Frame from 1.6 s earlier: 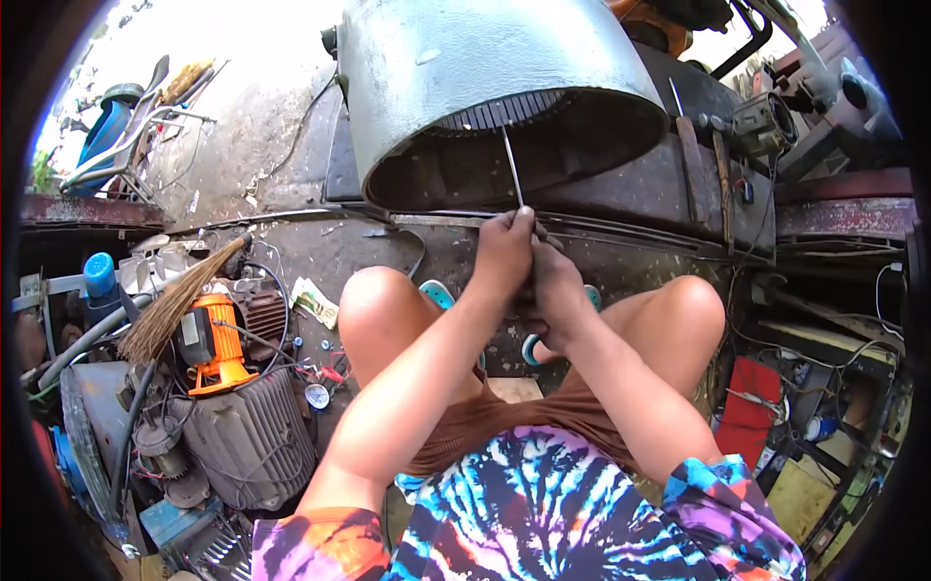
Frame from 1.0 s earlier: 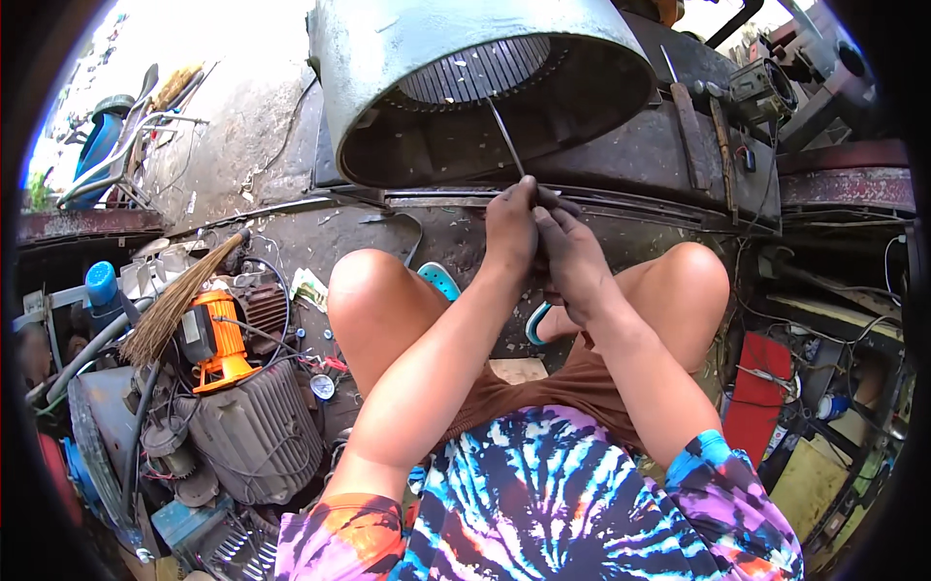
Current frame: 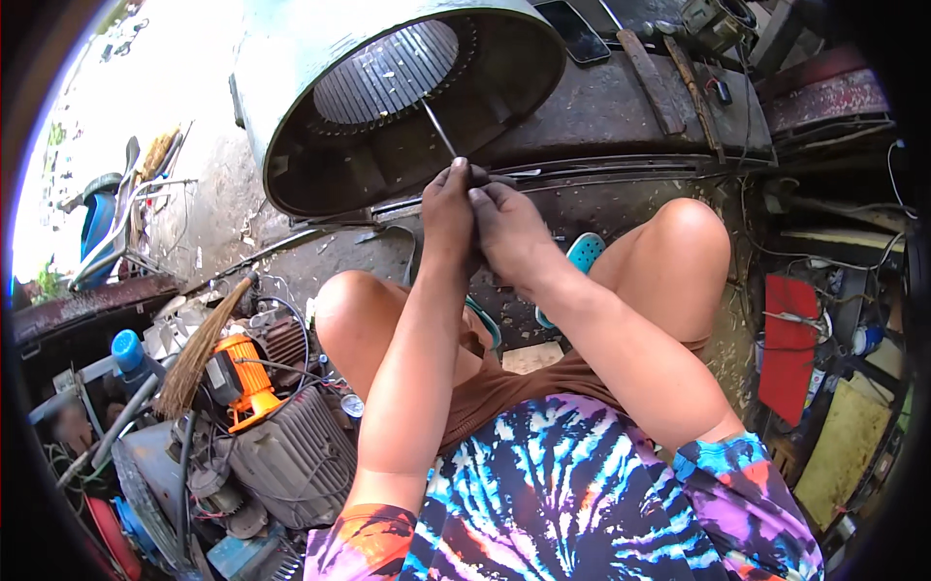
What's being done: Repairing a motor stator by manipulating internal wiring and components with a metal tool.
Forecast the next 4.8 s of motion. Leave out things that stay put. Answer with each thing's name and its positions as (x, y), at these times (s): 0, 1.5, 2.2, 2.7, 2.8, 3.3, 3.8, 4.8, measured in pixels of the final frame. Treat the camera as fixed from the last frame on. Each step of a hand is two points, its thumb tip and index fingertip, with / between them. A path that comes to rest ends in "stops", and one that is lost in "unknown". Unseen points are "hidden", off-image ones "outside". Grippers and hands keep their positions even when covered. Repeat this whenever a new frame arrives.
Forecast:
long metal file with black and yellow handle: (454, 154) (417, 191) (408, 175) (392, 178) (397, 160) (396, 172) (457, 181) (578, 152)
left hand: (463, 160)/(486, 176) (425, 205)/(440, 228) (400, 181)/(413, 209) (397, 179)/(406, 205) (400, 174)/(408, 201) (400, 170)/(413, 200) (412, 181)/(412, 183) (409, 58)/(395, 33)
right hand: (478, 186)/(467, 205) (453, 224)/(459, 266) (435, 213)/(428, 239) (430, 203)/(418, 222) (431, 200)/(422, 223) (430, 201)/(415, 219) (487, 218)/(473, 242) (612, 190)/(604, 204)

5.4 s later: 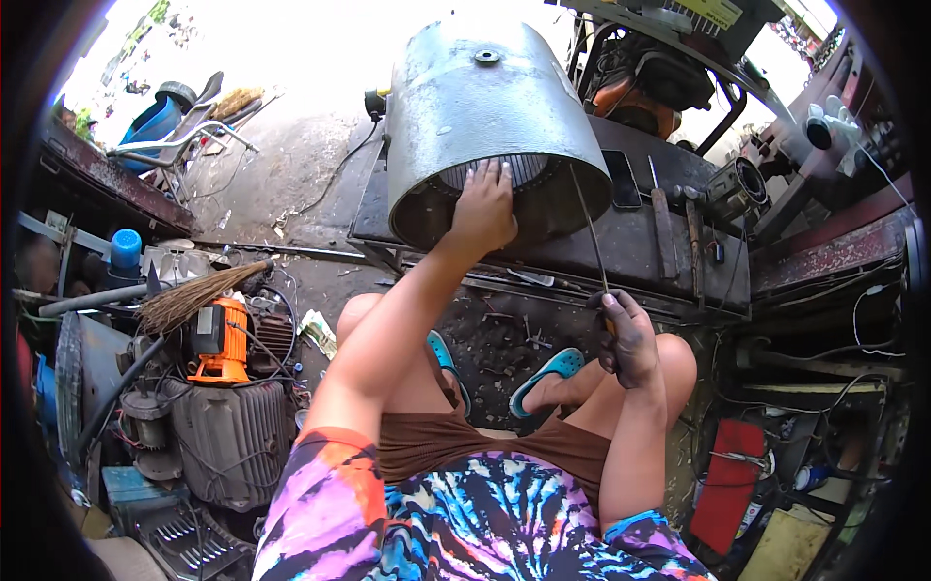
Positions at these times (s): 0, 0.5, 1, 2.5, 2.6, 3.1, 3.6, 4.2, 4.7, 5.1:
long metal file with black and yellow handle: (601, 267) (560, 282) (557, 258) (584, 236) (583, 232) (581, 234) (594, 239) (589, 274) (543, 273) (550, 264)
left hand: (512, 211)/(508, 182) (543, 256)/(548, 271) (549, 247)/(551, 259) (578, 232)/(579, 250) (577, 230)/(579, 248) (577, 235)/(577, 251) (589, 237)/(583, 249) (581, 252)/(578, 260) (538, 254)/(535, 267) (544, 250)/(539, 263)
right hand: (612, 297)/(601, 305) (586, 307)/(579, 300) (567, 296)/(566, 280) (600, 282)/(589, 276) (601, 279)/(589, 274) (598, 283)/(584, 281) (608, 289)/(590, 290) (601, 305)/(586, 308) (555, 300)/(543, 294) (558, 297)/(544, 293)

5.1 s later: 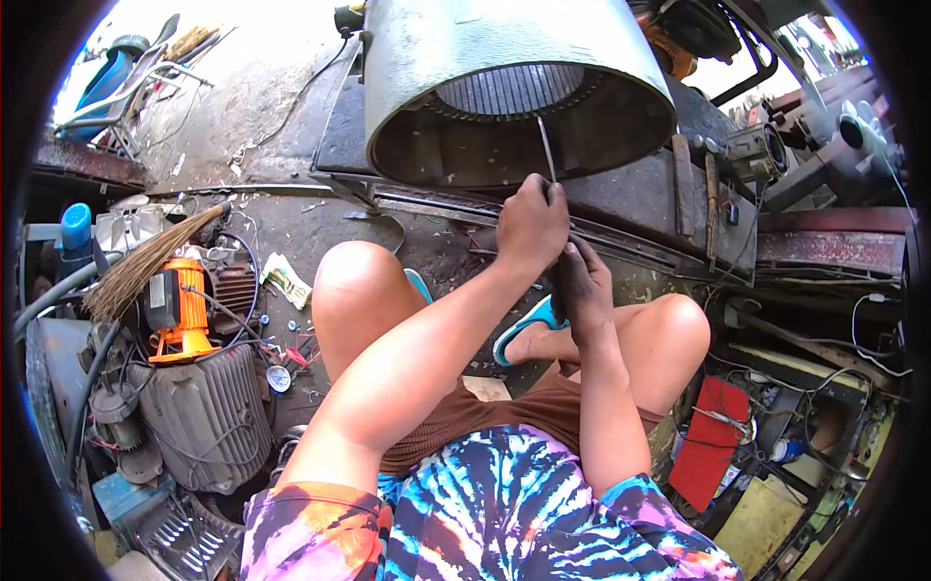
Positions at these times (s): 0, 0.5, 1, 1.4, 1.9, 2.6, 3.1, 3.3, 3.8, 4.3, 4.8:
long metal file with black and yellow handle: (557, 203) (550, 172) (542, 160) (544, 159) (543, 155) (541, 177) (479, 211) (469, 202) (459, 205) (449, 208) (439, 182)
left hand: (552, 186)/(542, 201) (551, 171)/(543, 184) (543, 160)/(537, 171) (548, 166)/(542, 177) (547, 163)/(544, 175) (543, 187)/(539, 192) (473, 194)/(475, 200) (461, 194)/(461, 201) (454, 195)/(449, 204) (451, 191)/(435, 204) (429, 185)/(423, 180)
right hand: (567, 245)/(549, 238) (570, 220)/(550, 222) (561, 211)/(541, 223) (565, 217)/(550, 229) (562, 200)/(544, 216) (558, 233)/(543, 255) (503, 245)/(486, 251) (494, 246)/(475, 255) (485, 246)/(463, 256) (473, 248)/(449, 255) (445, 208)/(427, 237)

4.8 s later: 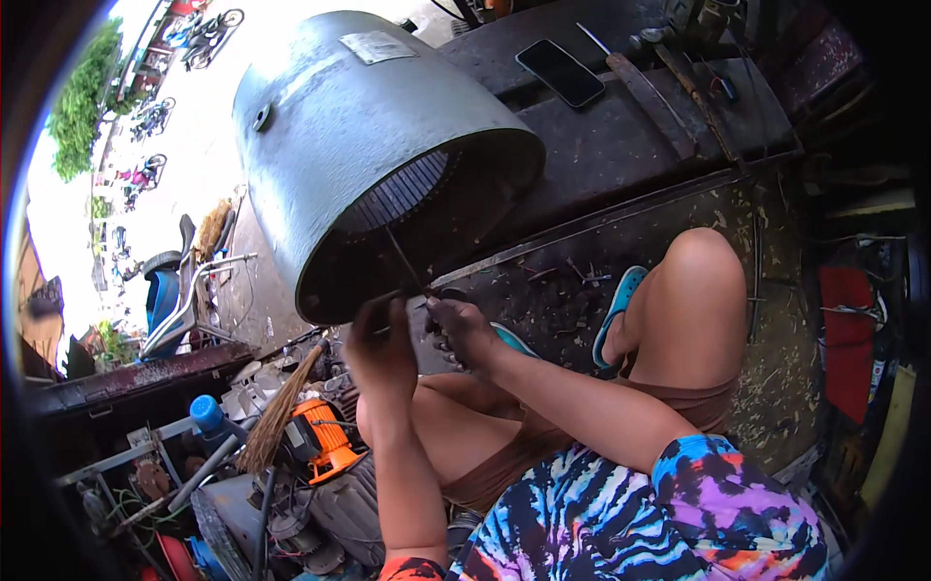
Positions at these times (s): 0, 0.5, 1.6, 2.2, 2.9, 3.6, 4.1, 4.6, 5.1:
long metal file with black and yellow handle: (419, 282) (410, 282) (407, 277) (410, 275) (408, 271) (408, 270) (408, 277) (408, 270) (407, 266)
left hand: (395, 306)/(394, 301) (278, 218)/(265, 161) (288, 215)/(273, 160) (287, 214)/(272, 156) unknown
right hand: (436, 300)/(436, 329) (424, 289)/(427, 324) (423, 290)/(429, 329) (425, 281)/(436, 324) (425, 279)/(436, 320) (422, 281)/(435, 324) (424, 283)/(438, 320) (425, 282)/(436, 324) (420, 273)/(432, 314)

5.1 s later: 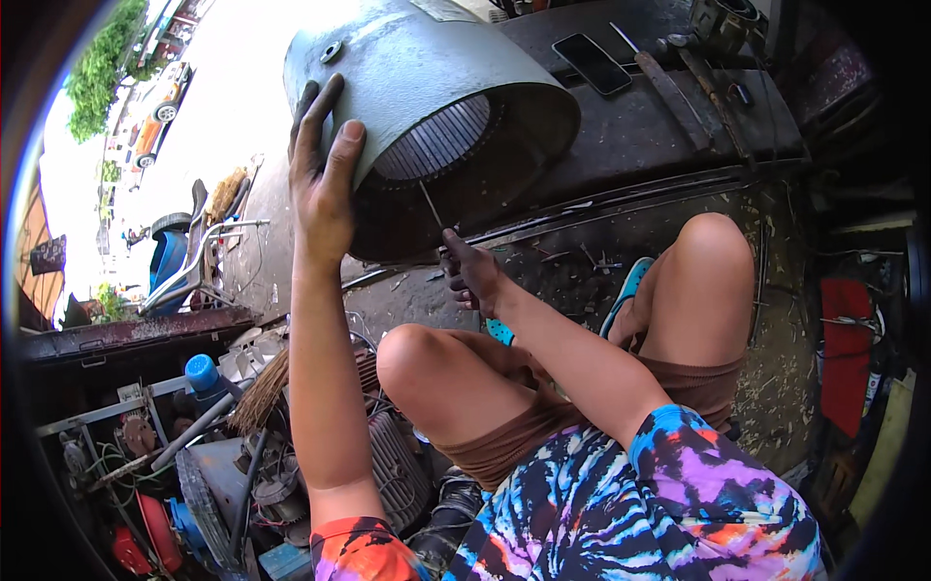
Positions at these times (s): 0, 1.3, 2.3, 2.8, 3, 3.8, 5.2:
long metal file with black and yellow handle: (438, 221) (442, 232) (506, 256) (525, 216) (522, 215) (496, 202) (546, 194)
left hand: (352, 129)/(339, 91) (350, 129)/(336, 88) (365, 121)/(345, 83) (372, 119)/(350, 81) (370, 121)/(351, 83) (323, 123)/(319, 101) (549, 205)/(541, 189)
right hand: (449, 229)/(456, 270) (454, 246)/(466, 283) (544, 277)/(553, 307) (551, 248)/(554, 253) (548, 251)/(550, 254) (516, 215)/(507, 228) (572, 239)/(564, 240)

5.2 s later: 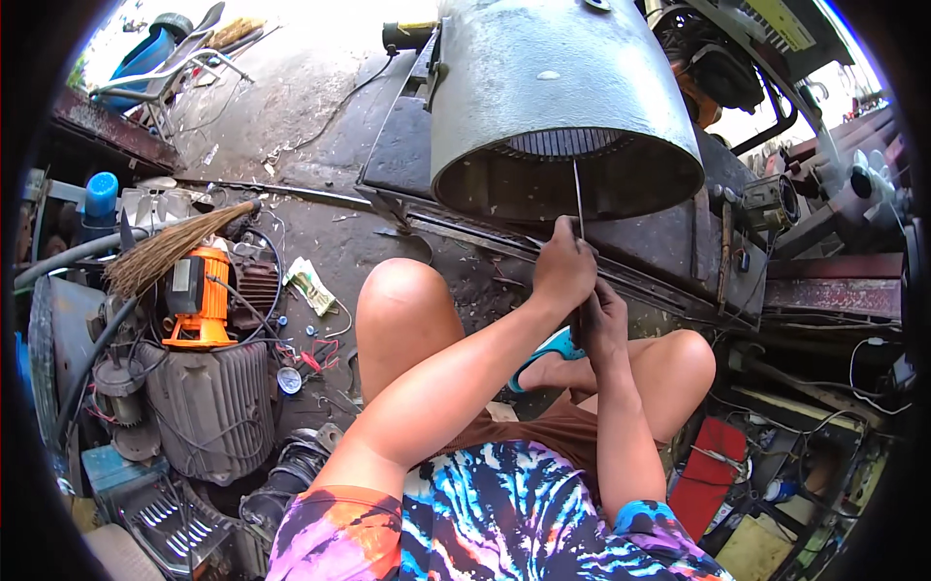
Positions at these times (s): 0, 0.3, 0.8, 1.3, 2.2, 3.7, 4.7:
long metal file with black and yellow handle: (582, 235) (583, 226) (590, 227) (592, 217) (618, 225) (650, 223) (651, 215)
left hand: (579, 245)/(575, 227) (580, 233)/(579, 216) (589, 237)/(584, 232) (593, 218)/(591, 223) (618, 238)/(619, 244) (647, 227)/(644, 234) (650, 230)/(645, 238)
right hand: (584, 284)/(570, 280) (584, 272)/(580, 265) (598, 269)/(585, 273) (607, 256)/(606, 280) (627, 276)/(613, 285) (663, 262)/(656, 254) (666, 254)/(658, 244)

